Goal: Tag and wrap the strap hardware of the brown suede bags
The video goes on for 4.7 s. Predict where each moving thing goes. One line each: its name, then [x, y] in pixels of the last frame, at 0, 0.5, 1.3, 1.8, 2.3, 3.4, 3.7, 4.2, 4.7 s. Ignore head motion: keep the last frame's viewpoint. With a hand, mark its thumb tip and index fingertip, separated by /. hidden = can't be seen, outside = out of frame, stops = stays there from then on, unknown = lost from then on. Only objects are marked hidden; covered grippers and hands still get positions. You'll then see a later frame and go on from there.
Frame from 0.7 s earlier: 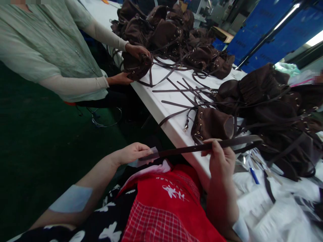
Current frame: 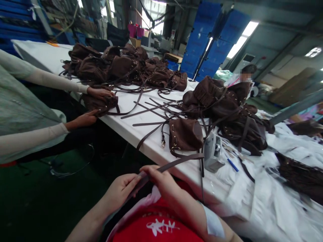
long brown bag strap: [167, 167] [165, 166] [149, 176] [153, 165] [161, 161] [161, 171] [161, 172] [162, 170] [150, 179]
clear plastic strap sleeve: [140, 182] [138, 179] [139, 184] [146, 171] [160, 160] [171, 164] [169, 164] [169, 161] [155, 170]
left hand: [141, 178]/[138, 191] [139, 177]/[135, 190] [140, 179]/[141, 190] [146, 168]/[144, 179] [160, 157]/[159, 166] [158, 182]/[152, 186] [157, 180]/[156, 191] [159, 178]/[154, 187] [148, 186]/[143, 202]
right hand: [155, 163]/[150, 165] [158, 159]/[149, 163] [152, 165]/[141, 172] [158, 159]/[156, 162] [162, 161]/[158, 162] [173, 157]/[157, 169] [175, 155]/[158, 163] [169, 156]/[154, 169] [152, 165]/[141, 185]

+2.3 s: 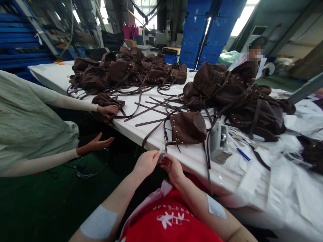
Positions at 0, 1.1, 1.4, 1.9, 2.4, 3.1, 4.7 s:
long brown bag strap: [163, 157] [162, 167] [162, 167] [163, 165] [152, 175] [146, 175] [137, 177]
clear plastic strap sleeve: [161, 155] [171, 159] [169, 159] [169, 156] [156, 166] [146, 175] [141, 172]
left hand: [161, 153]/[161, 162] [159, 177]/[156, 181] [159, 175]/[160, 185] [161, 173]/[158, 182] [150, 181]/[149, 195] [128, 194]/[125, 211] [119, 214]/[120, 218]
right hand: [164, 157]/[160, 158] [171, 152]/[157, 164] [173, 149]/[157, 159] [167, 151]/[155, 165] [152, 161]/[144, 180] [162, 149]/[158, 161] [137, 164]/[130, 173]

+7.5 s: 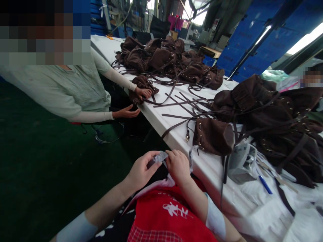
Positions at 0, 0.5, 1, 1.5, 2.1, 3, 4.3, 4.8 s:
long brown bag strap: [159, 158] [164, 155] [159, 154] [165, 155] [169, 159] [184, 151] [185, 153] [182, 161]
clear plastic strap sleeve: [160, 157] [167, 155] [163, 155] [165, 155] [169, 159] [184, 151] [185, 153] [182, 161]
left hand: [159, 162]/[159, 154] [165, 159]/[164, 153] [165, 161]/[164, 159] [170, 150]/[164, 158] [175, 155]/[173, 159] [183, 155]/[178, 153] [184, 157]/[181, 157] [184, 160]/[181, 158]
right hand: [167, 156]/[165, 153] [166, 154]/[168, 158] [161, 160]/[167, 169] [172, 160]/[172, 156] [175, 156]/[175, 159] [187, 153]/[186, 156] [184, 157]/[183, 155] [191, 163]/[187, 164]

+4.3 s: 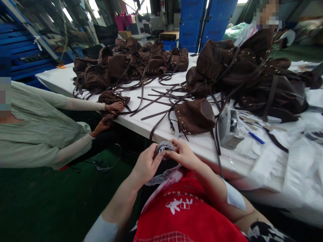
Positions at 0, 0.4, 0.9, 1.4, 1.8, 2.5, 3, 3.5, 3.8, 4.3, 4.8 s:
long brown bag strap: [165, 149] [162, 158] [163, 154] [164, 152] [162, 158] [163, 157] [159, 155] [147, 150] [100, 148] [62, 163] [61, 164]
clear plastic strap sleeve: [165, 149] [162, 158] [163, 156] [164, 153] [162, 160] [163, 158] [159, 156] [147, 150] [100, 148] [62, 163] [61, 164]
left hand: [164, 153]/[163, 154] [164, 157]/[163, 155] [162, 153]/[159, 158] [167, 157]/[162, 155] [163, 157]/[160, 160] [164, 157]/[162, 158] [160, 154]/[160, 152] [139, 152]/[144, 155] [86, 155]/[105, 153] [55, 171]/[75, 165] [54, 172]/[75, 170]
right hand: [163, 154]/[165, 151] [168, 157]/[170, 158] unknown

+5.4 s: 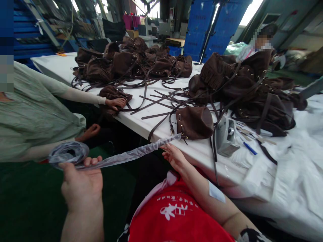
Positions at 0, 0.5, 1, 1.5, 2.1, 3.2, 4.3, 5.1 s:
brown suede bucket bag: [194, 122] [194, 122] [194, 122] [194, 122] [194, 122] [194, 122] [194, 122] [189, 132]
long brown bag strap: [69, 154] [77, 153] [112, 185] [126, 185] [127, 163] [144, 177] [151, 160] [152, 144]
clear plastic strap sleeve: [69, 154] [77, 153] [112, 185] [126, 185] [127, 163] [144, 177] [151, 160] [152, 144]
left hand: [57, 165]/[79, 160] [72, 157]/[76, 166] [99, 180]/[91, 174] [127, 183]/[120, 189] [118, 163]/[123, 158] [144, 176]/[144, 177] [152, 159]/[152, 157] [149, 148]/[151, 143]
right hand: [166, 143]/[165, 145] [172, 144]/[170, 144] [158, 169]/[163, 175] [129, 188]/[136, 182] [128, 163]/[132, 162] [148, 178]/[149, 173] [152, 163]/[155, 162] [156, 142]/[155, 147]

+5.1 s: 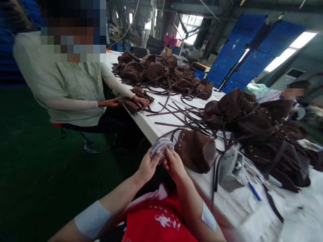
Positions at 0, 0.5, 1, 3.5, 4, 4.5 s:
long brown bag strap: [162, 149] [145, 146] [155, 166] hidden hidden hidden
clear plastic strap sleeve: [162, 149] [145, 146] [155, 166] hidden hidden hidden
small tan paper tag: hidden hidden hidden hidden [246, 165] [267, 158]
left hand: [160, 152]/[161, 149] [143, 145]/[144, 145] [155, 164]/[156, 168] unknown
right hand: [167, 149]/[163, 154] [178, 149]/[177, 152] [170, 180]/[171, 186] [253, 171]/[252, 173] [242, 172]/[245, 173] [265, 166]/[256, 167]

